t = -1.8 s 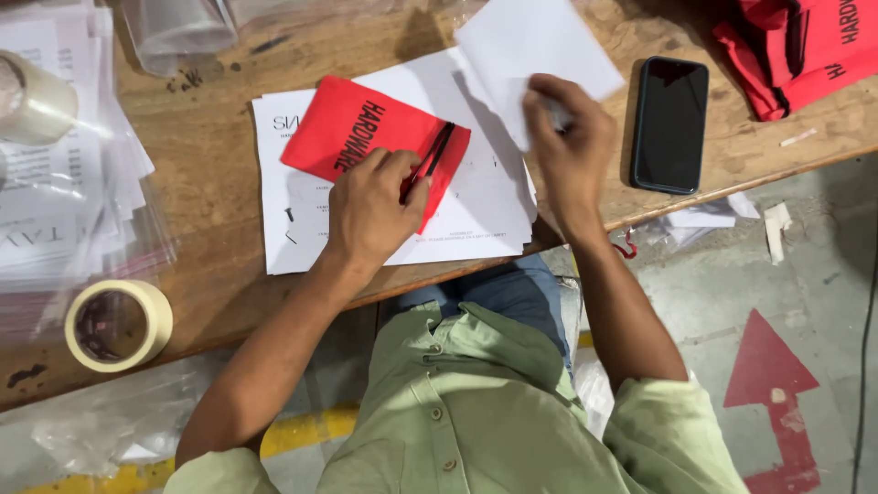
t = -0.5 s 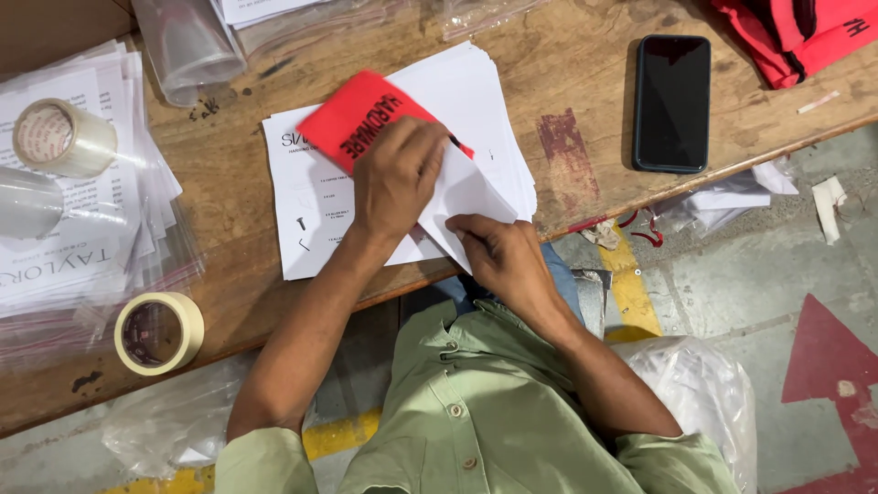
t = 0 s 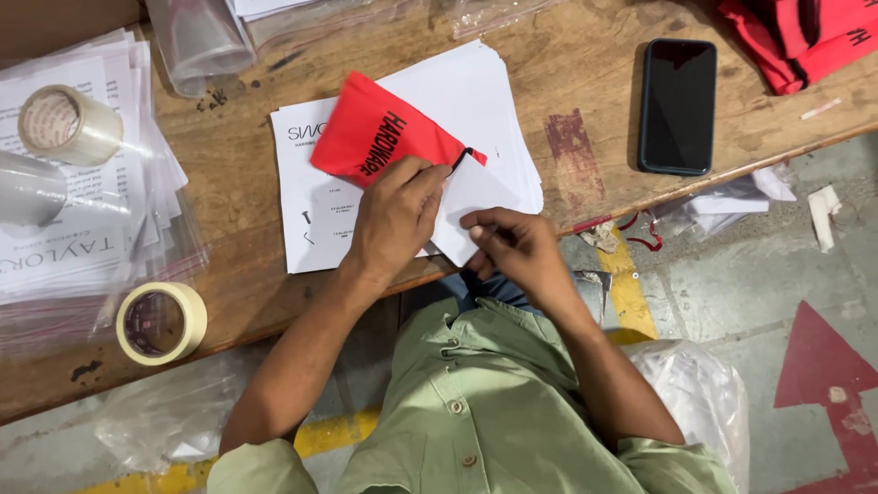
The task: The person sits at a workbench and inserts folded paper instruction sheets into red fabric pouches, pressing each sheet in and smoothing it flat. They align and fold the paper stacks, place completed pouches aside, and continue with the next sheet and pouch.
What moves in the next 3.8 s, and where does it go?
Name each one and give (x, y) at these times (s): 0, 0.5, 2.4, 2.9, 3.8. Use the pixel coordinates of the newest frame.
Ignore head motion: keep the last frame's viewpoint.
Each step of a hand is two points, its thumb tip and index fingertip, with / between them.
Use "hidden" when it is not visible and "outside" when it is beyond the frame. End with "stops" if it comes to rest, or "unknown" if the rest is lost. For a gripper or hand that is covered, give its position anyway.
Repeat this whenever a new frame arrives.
left hand: (438, 184)/(442, 167) (449, 199)/(457, 183) (423, 214)/(422, 187) (427, 222)/(425, 189) (472, 257)/(464, 201)
right hand: (477, 230)/(467, 226) (461, 236)/(451, 240) unknown

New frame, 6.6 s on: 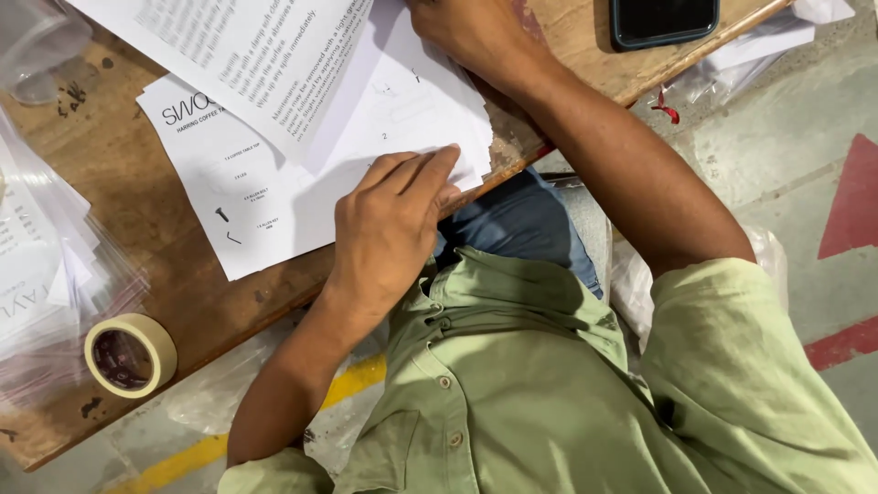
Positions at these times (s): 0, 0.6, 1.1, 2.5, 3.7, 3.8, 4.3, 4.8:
Swoon assembly instruction sheet: (318, 176) (328, 164) (303, 157) (274, 138) (269, 136) (299, 137) (318, 143) (356, 137)
printed care instruction text sheet: (254, 48) (264, 47) (261, 42) (491, 58) (489, 182) (477, 203) hidden hidden
left hand: (454, 191)/(454, 147) (446, 178)/(426, 142) (428, 176)/(398, 151) (234, 187)/(253, 151) (431, 207)/(431, 201) (443, 210)/(445, 201) (457, 225)/(411, 166) (208, 94)/(141, 40)
right hand: outside outside outside (592, 38)/outside (516, 29)/outside (475, 27)/outside (508, 93)/(539, 7) (519, 48)/outside

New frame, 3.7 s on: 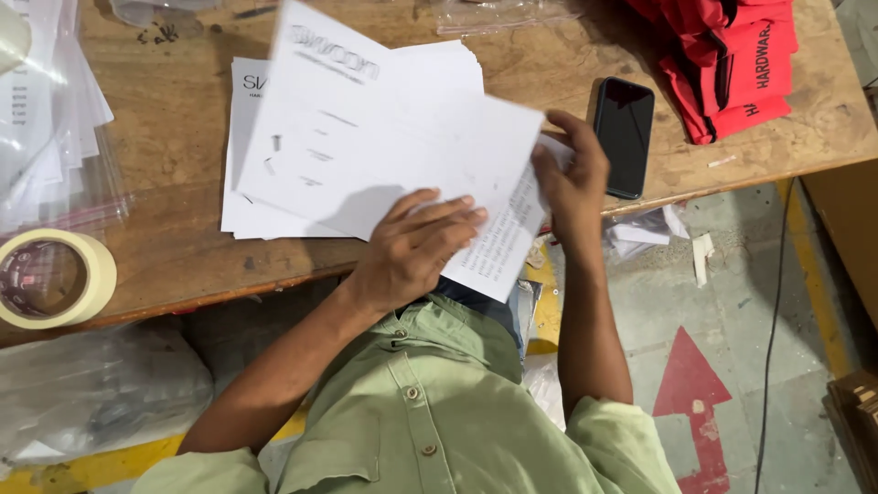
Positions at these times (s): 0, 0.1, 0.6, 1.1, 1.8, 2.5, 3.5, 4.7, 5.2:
Swoon assembly instruction sheet: (391, 137) (393, 151) (404, 161) (411, 176) (410, 163) (408, 168) (395, 166) (380, 167) (378, 166)
printed care instruction text sheet: (505, 236) (492, 248) hidden hidden hidden hidden hidden hidden hidden
left hand: (465, 236)/(470, 229) (471, 242)/(479, 234) (483, 254)/(469, 198) (306, 106)/(274, 54) (283, 99)/(256, 44) (309, 109)/(289, 57) (297, 101)/(311, 64) (298, 110)/(291, 79) (291, 104)/(288, 73)
right hand: (544, 147)/(553, 116) (521, 136)/(529, 96) (527, 185)/(557, 142) (533, 164)/(540, 131) (542, 149)/(555, 117) (537, 149)/(540, 124) (510, 127)/outside (470, 256)/(500, 196) (470, 254)/(493, 206)

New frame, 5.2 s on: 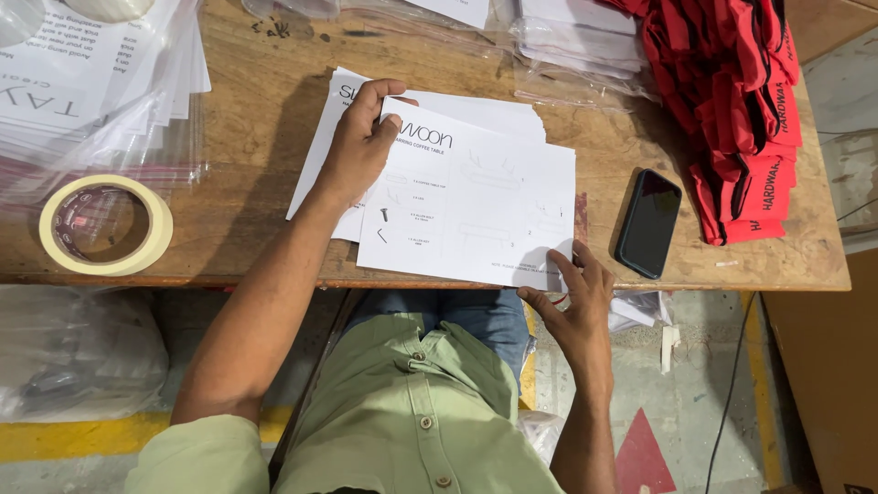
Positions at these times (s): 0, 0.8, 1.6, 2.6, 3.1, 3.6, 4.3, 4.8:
Swoon assembly instruction sheet: (466, 198) (470, 199) (476, 194) (468, 177) (471, 169) (470, 172) (456, 166) (454, 156)
left hand: (398, 118)/(404, 90) (397, 116)/(408, 91) (397, 108)/(409, 90) (391, 95)/(402, 74) (402, 81)/(413, 60) (395, 83)/(404, 64) (386, 76)/(393, 60) (376, 73)/(386, 58)
right hand: (516, 298)/(548, 260) (518, 294)/(550, 253) (515, 284)/(551, 243) (703, 282)/(719, 247) (724, 286)/(679, 235) (542, 232)/(587, 214) (552, 240)/(585, 220) (514, 271)/(585, 220)

